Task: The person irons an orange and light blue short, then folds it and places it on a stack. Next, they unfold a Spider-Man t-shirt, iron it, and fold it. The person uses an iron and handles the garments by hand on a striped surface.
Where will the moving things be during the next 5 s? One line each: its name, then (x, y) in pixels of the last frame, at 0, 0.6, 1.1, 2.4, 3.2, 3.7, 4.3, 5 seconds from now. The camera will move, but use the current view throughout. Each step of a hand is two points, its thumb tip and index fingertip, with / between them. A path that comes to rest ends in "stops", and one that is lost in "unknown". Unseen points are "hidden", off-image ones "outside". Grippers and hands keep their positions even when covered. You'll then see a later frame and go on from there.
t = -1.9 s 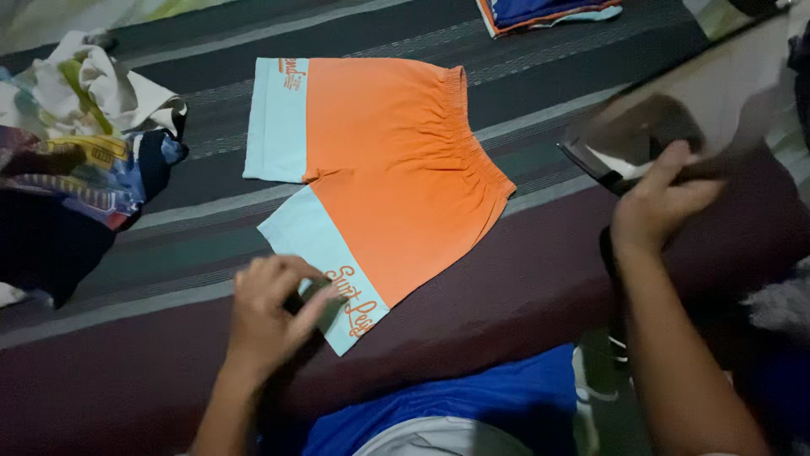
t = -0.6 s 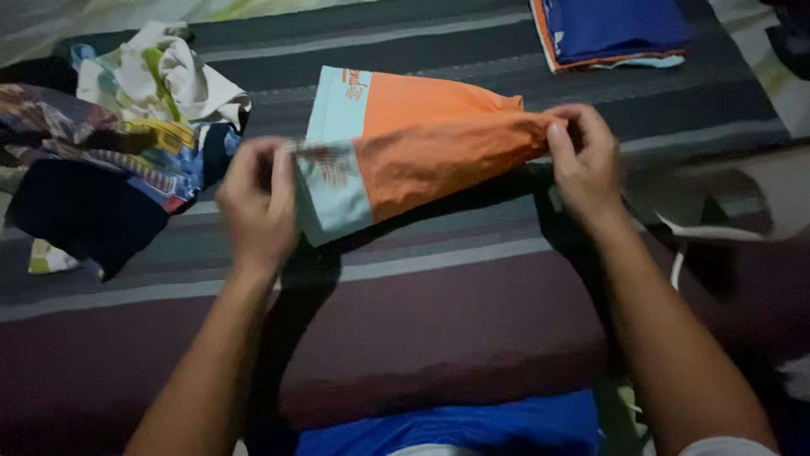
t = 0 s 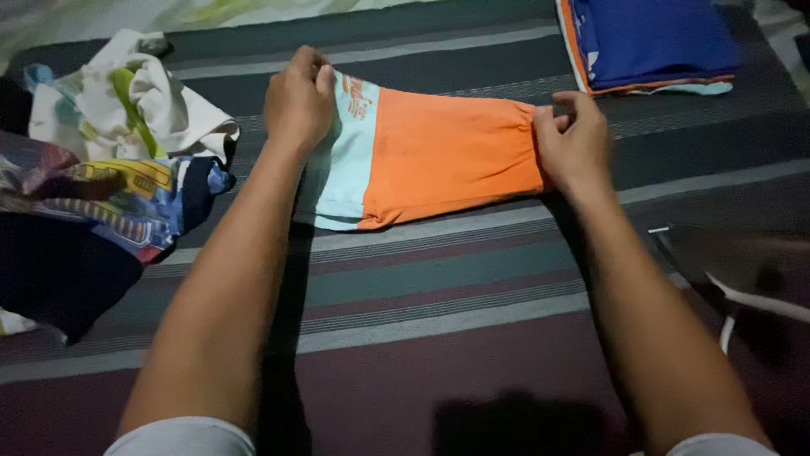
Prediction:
orange and light blue shorts: (430, 155) (427, 146) (419, 173) (440, 228) (441, 224) (441, 225) (449, 226) (447, 225)
left hand: (330, 64)/(320, 58) (316, 218)/(314, 185) (302, 228)/(301, 217) (343, 322)/(349, 306) (398, 216)/(364, 172) (431, 244)/(404, 196) (338, 322)/(334, 308) (431, 197)/(427, 159)
right hand: (543, 109)/(559, 98) (529, 201)/(540, 151) (541, 191)/(538, 161) (559, 241)/(566, 223) (455, 215)/(477, 161) (452, 220)/(476, 164) (389, 328)/(390, 308) (436, 218)/(436, 188)

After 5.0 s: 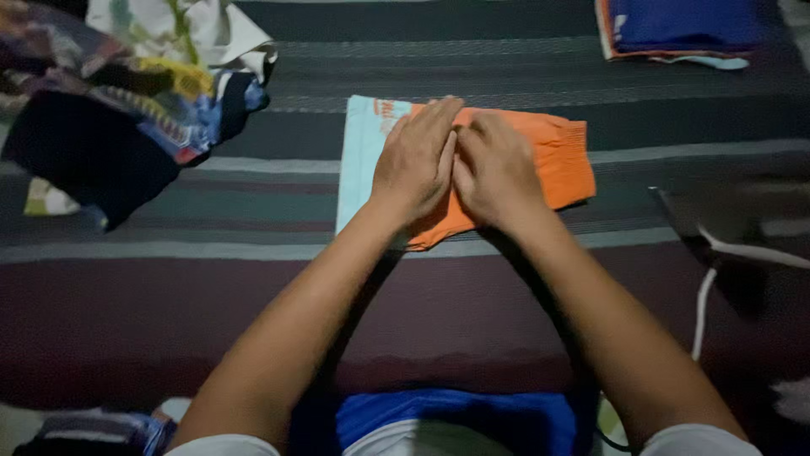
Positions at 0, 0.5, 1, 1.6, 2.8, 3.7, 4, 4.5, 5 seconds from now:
white clothes iron: (744, 222) (744, 222) (744, 222) (744, 222) (781, 206) (735, 149) (682, 160) (552, 190) (447, 225)
left hand: (453, 136)/(452, 98) (429, 136)/(394, 93) (383, 170)/(365, 132) (380, 266)/(372, 237) (369, 258)/(359, 232) (365, 249)/(360, 231) (356, 253)/(352, 230) (350, 248)/(345, 234) (363, 158)/(359, 126)
right hand: (454, 163)/(457, 133) (498, 140)/(527, 98) (552, 169)/(593, 124) (727, 254)/(771, 252) (737, 233)/(746, 240) (770, 186)/(768, 177) (747, 167)/(749, 149) (579, 161)/(578, 114) (447, 202)/(446, 182)

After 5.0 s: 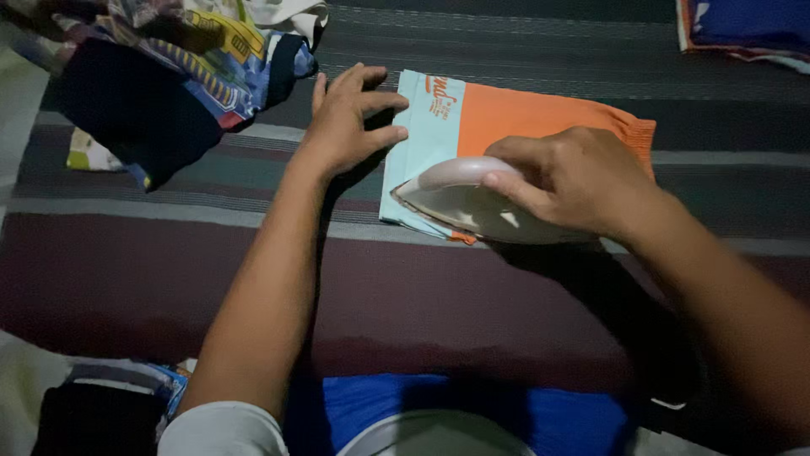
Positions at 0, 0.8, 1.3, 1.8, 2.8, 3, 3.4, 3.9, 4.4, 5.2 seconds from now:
white clothes iron: (494, 203) (486, 220) (471, 218) (477, 200) (478, 145) (478, 142) (470, 120) (482, 122) (540, 139) (529, 94)
left hand: (402, 135)/(401, 102) (406, 152)/(408, 116) (407, 150)/(408, 113) (390, 211)/(372, 70) (408, 219)/(365, 88) (410, 218)/(367, 85) (409, 219)/(377, 92) (410, 218)/(378, 98) (414, 181)/(389, 87) (479, 151)/(457, 96)
right hand: (489, 183)/(488, 163) (496, 218)/(494, 190) (478, 209)/(471, 185) (476, 187)/(480, 162) (470, 112)/(481, 106) (475, 108)/(489, 100) (467, 77)/(486, 75) (481, 80)/(498, 73) (549, 100)/(559, 84) (542, 52)/(542, 21)

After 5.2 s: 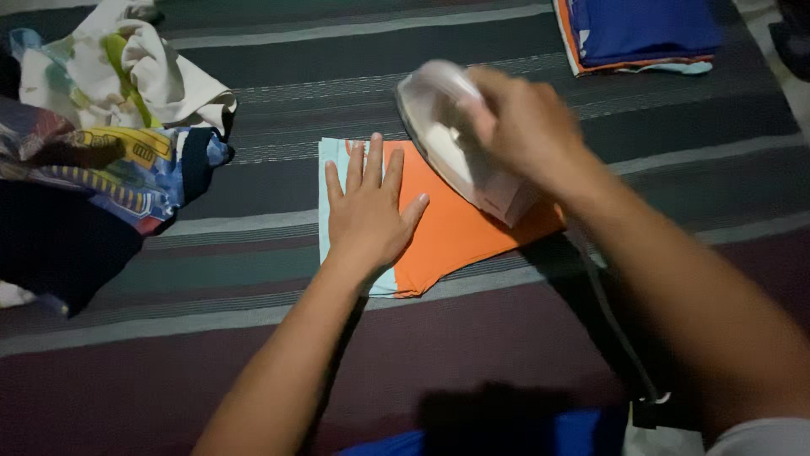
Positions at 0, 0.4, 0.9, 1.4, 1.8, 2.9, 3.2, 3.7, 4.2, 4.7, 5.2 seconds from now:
white clothes iron: (463, 142) (561, 196) (547, 189) (555, 153) (526, 227) (506, 232) (477, 190) (484, 225) (478, 213) (462, 200) (422, 171)
left hand: (427, 198)/(398, 147) (459, 230)/(438, 170) (459, 239)/(439, 177) (460, 246)/(437, 177) (432, 212)/(418, 166) (422, 214)/(396, 164) (420, 213)/(391, 162) (415, 211)/(388, 162) (398, 212)/(376, 165) (394, 234)/(369, 199) (393, 237)/(364, 207)
right hand: (467, 104)/(463, 74) (585, 170)/(583, 115) (549, 167)/(553, 104) (569, 116)/(579, 61) (543, 204)/(555, 132) (510, 210)/(518, 146) (481, 162)/(484, 102) (493, 202)/(488, 140) (486, 192)/(475, 134) (481, 186)/(457, 135) (433, 155)/(411, 105)

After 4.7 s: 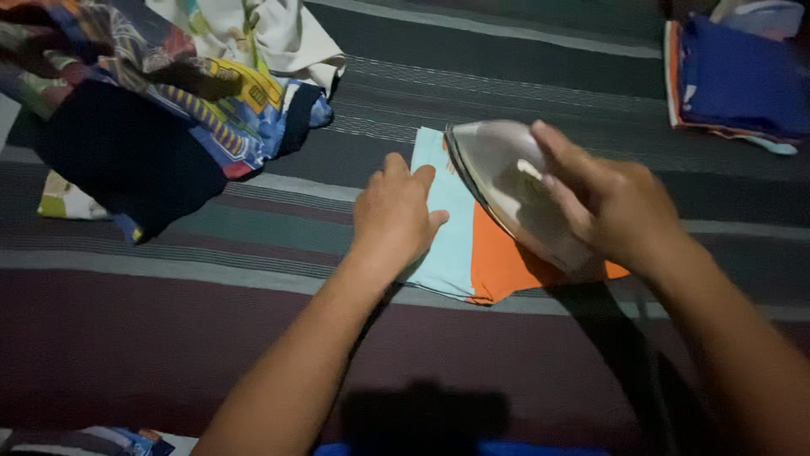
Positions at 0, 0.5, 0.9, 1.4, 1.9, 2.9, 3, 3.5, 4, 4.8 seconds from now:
white clothes iron: (524, 195) (487, 159) (503, 170) (498, 202) (502, 262) (489, 236) (501, 224) (492, 203) (472, 141) (542, 190)
left hand: (446, 218)/(426, 179) (444, 220)/(420, 185) (413, 168)/(407, 161) (409, 115)/(425, 110) (413, 140)/(421, 121) (381, 172)/(360, 91) (395, 212)/(364, 86) (415, 229)/(365, 99) (415, 231)/(369, 105) (467, 202)/(452, 145)
right hand: (547, 185)/(535, 129) (502, 145)/(492, 91) (526, 158)/(522, 100) (494, 176)/(489, 157) (498, 247)/(489, 221) (498, 218)/(488, 189) (512, 204)/(506, 180) (494, 178)/(497, 148) (470, 101)/(477, 80) (545, 138)/(554, 132)

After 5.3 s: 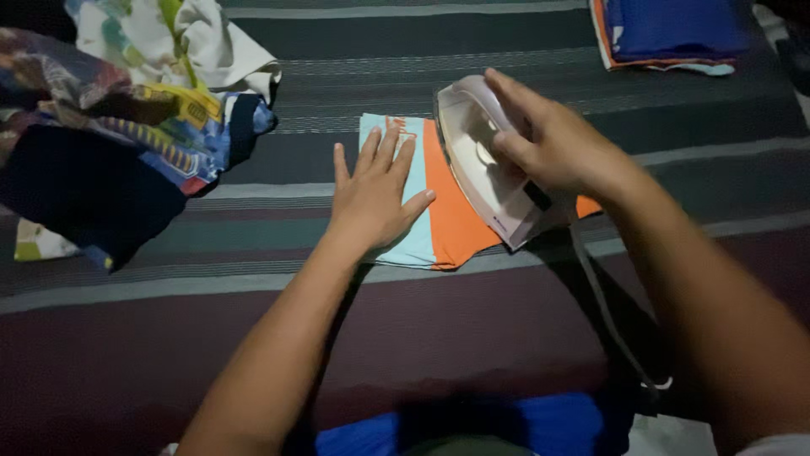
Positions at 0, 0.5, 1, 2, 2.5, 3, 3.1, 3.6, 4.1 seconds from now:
white clothes iron: (494, 160) (501, 176) (566, 166) (545, 186) (529, 179) (513, 175) (511, 176) (512, 177) (443, 166)
left hand: (432, 194)/(408, 133) (447, 159)/(435, 122) (461, 172)/(437, 129) (442, 170)/(411, 122) (411, 201)/(389, 149) (398, 193)/(381, 145) (392, 196)/(377, 148) (379, 214)/(342, 149) (379, 229)/(327, 161)
right hand: (500, 138)/(504, 74) (504, 147)/(515, 79) (567, 136)/(590, 66) (547, 159)/(564, 92) (538, 154)/(554, 97) (514, 156)/(516, 101) (508, 157)/(516, 105) (516, 159)/(515, 127) (430, 145)/(429, 124)

